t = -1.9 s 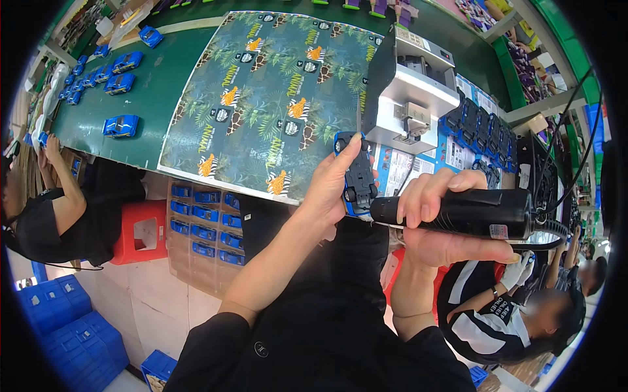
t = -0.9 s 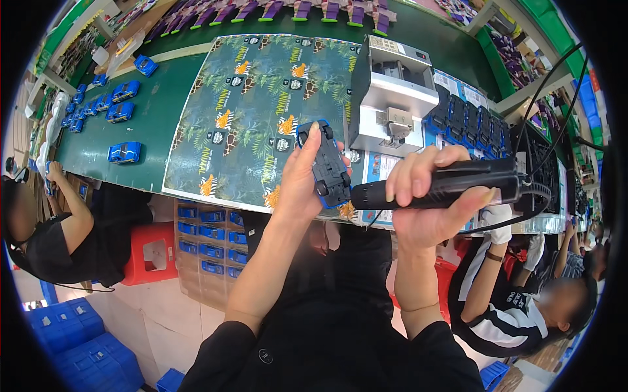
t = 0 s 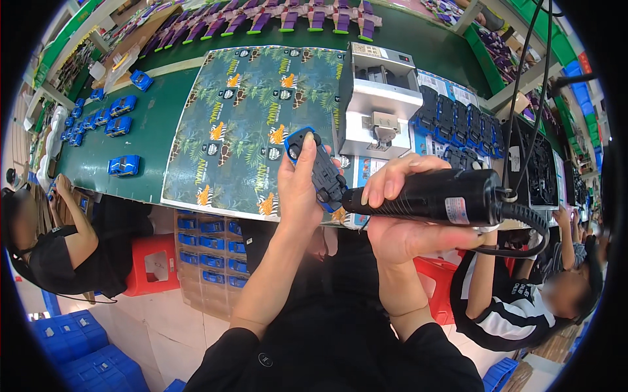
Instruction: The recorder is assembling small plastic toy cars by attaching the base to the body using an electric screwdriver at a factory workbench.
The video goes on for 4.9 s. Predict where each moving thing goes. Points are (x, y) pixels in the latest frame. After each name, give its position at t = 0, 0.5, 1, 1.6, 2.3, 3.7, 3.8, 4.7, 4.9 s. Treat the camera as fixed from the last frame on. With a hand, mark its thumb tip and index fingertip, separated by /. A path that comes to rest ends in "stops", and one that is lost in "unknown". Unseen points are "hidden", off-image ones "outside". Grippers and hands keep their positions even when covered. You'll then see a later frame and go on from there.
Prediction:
black electric screwdriver: (424, 197) (426, 216) (449, 207) (467, 204) (467, 203) (437, 166) stops
blue toy car with black base: (318, 170) (320, 177) (318, 176) (272, 136) (265, 108) (342, 258) (341, 260) (323, 270) (324, 270)
left hand: (307, 140)/(314, 142) (309, 148)/(318, 151) (305, 143)/(315, 147) (283, 157)/(275, 119) (273, 127)/(263, 96) (342, 231)/(352, 257) (341, 235)/(353, 255) (330, 258)/(328, 252) (332, 257)/(330, 254)
right hand: (478, 250)/(413, 166) (446, 261)/(404, 193) (504, 259)/(458, 183) (528, 239)/(487, 179) (530, 232)/(486, 176) (359, 259)/(382, 227) (350, 263)/(364, 234) (321, 284)/(321, 270) (322, 285)/(323, 273)

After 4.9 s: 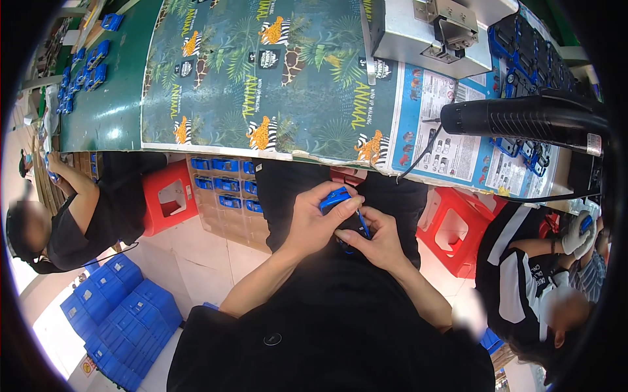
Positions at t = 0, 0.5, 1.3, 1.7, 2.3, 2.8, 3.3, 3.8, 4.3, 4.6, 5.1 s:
black electric screwdriver: (523, 119) (523, 119) (523, 119) (523, 119) (523, 119) (521, 86) (567, 112) hidden hidden (597, 128) (532, 178)
blue toy car with black base: (344, 217) (320, 220) (98, 275) (109, 314) outside hidden hidden hidden hidden outside hidden
left hand: (356, 203)/(355, 196) (344, 194)/(352, 185) (216, 193)/(232, 186) (224, 189)/(246, 182) (278, 174)/(297, 166) (298, 81)/(331, 84) (339, 92)/(351, 82) (364, 102)/(357, 74) (366, 103)/(364, 73) (376, 106)/(371, 76) (373, 109)/(371, 89)
right hand: (341, 235)/(344, 216) (339, 232)/(341, 211) (218, 53)/(220, 45) (209, 26)/(222, 23) (557, 195)/(578, 195) (591, 115)/(517, 32) unknown

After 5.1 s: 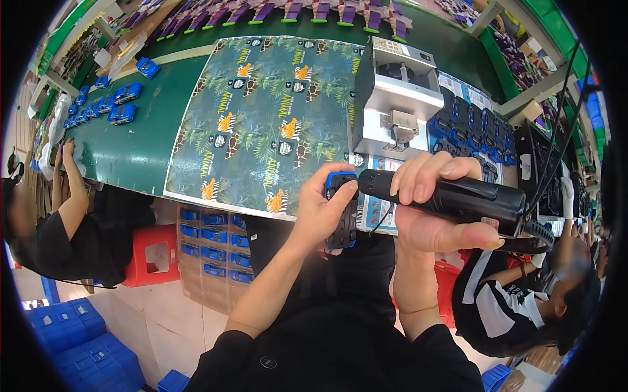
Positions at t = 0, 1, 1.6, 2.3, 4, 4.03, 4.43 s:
black electric screwdriver: (444, 197) (426, 211) (466, 208) (452, 207) (483, 137) (477, 133) (463, 107)
blue toy car with black base: (341, 211) (340, 212) (319, 196) (193, 141) (128, 122) stops
blue toy car with black base: hidden hidden hidden hidden (378, 190) (375, 191) (365, 188)
left hand: (353, 185)/(352, 173) (359, 191)/(354, 178) (329, 161)/(328, 149) (215, 159)/(209, 131) (346, 173)/(343, 161) (346, 173)/(344, 162) (356, 171)/(356, 165)
right hand: (497, 264)/(448, 172) (440, 301)/(405, 193) (517, 279)/(478, 192) (493, 219)/(457, 185) (462, 125)/(473, 115) (440, 112)/(459, 108) (428, 80)/(436, 104)

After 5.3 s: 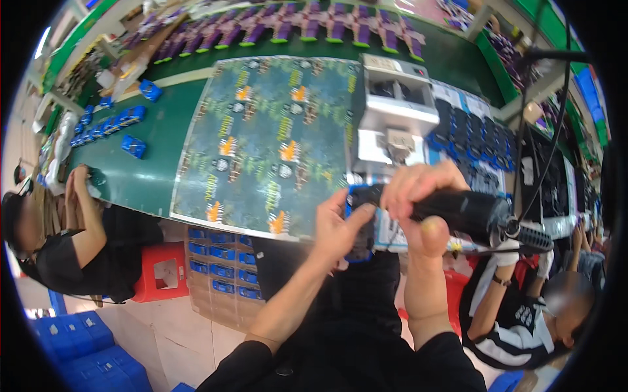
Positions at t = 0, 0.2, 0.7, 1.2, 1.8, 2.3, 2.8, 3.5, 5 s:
black electric screwdriver: (437, 208) (436, 205) (489, 190) (455, 135) (427, 228) (420, 233) (435, 251) (427, 250) (506, 278)
blue toy car with black base: (360, 222) (360, 228) (328, 200) (332, 201) (332, 201) (337, 199) (317, 186) (107, 192) hidden
left hand: (371, 208)/(370, 194) (373, 211)/(373, 199) (329, 185)/(328, 169) (344, 204)/(333, 179) (349, 203)/(335, 174) (352, 201)/(343, 177) (347, 178)/(343, 162) (133, 185)/(111, 174) (461, 199)/(454, 169)
right hand: (432, 227)/(418, 188) (450, 224)/(431, 191) (521, 208)/(493, 165) (428, 109)/(432, 122) (436, 242)/(407, 212) (420, 273)/(400, 228) (470, 292)/(442, 238) (455, 280)/(432, 233) (515, 318)/(506, 273)

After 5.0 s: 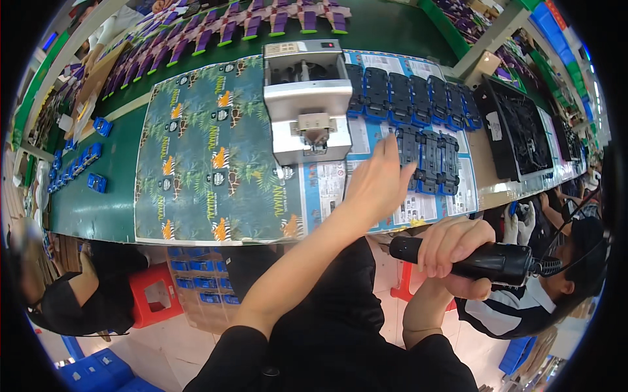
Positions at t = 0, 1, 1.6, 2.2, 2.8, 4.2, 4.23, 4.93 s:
black electric screwdriver: (463, 259) (394, 150) (332, 93) (282, 187) (253, 202) (295, 214) (286, 217) (236, 239)
blue toy car with black base: (406, 157) (226, 211) (238, 209) (236, 214) (236, 216) (221, 204) (221, 204) (228, 205)
left hand: (407, 168)/(393, 137) (244, 185)/(246, 177) (259, 189)/(259, 179) (270, 192)/(267, 181) (273, 199)/(264, 181) (249, 191)/(241, 168) (249, 191)/(241, 168) (261, 185)/(256, 165)
right hand: (484, 308)/(462, 253) (461, 151)/(406, 112) (317, 49)/(316, 73) (384, 201)/(262, 159) (285, 243)/(249, 183) (351, 187)/(290, 177) (339, 196)/(281, 184) (243, 273)/(248, 225)

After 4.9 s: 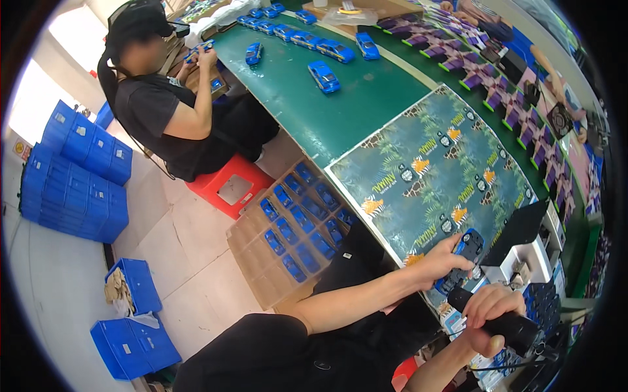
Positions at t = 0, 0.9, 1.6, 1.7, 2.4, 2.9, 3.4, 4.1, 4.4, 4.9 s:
black electric screwdriver: (494, 318) (492, 357) (477, 346) (474, 345) (473, 344) (477, 340) (481, 334) (477, 370) outside outside
blue toy car with black base: (323, 76) (323, 76) (323, 76) (323, 76) (323, 76) (316, 65) (309, 64) hidden hidden hidden
blue toy car with black base: (459, 262) (417, 190) (351, 109) (349, 105) (364, 93) (357, 87) (343, 83) hidden hidden hidden
left hand: (472, 267)/(477, 249) (405, 213)/(434, 186) (361, 135)/(366, 101) (356, 129)/(357, 85) (382, 113)/(353, 73) (375, 106)/(361, 77) (356, 94)/(344, 71) (407, 187)/(410, 167) (480, 327)/(496, 319) (512, 341)/(516, 320)
right hand: (497, 345)/(495, 312) (494, 379)/(497, 348) (479, 364)/(473, 334) (478, 364)/(472, 334) (479, 364)/(473, 335) (485, 359)/(477, 332) (491, 351)/(482, 327) (478, 389)/(478, 363) outside/(467, 391) outside

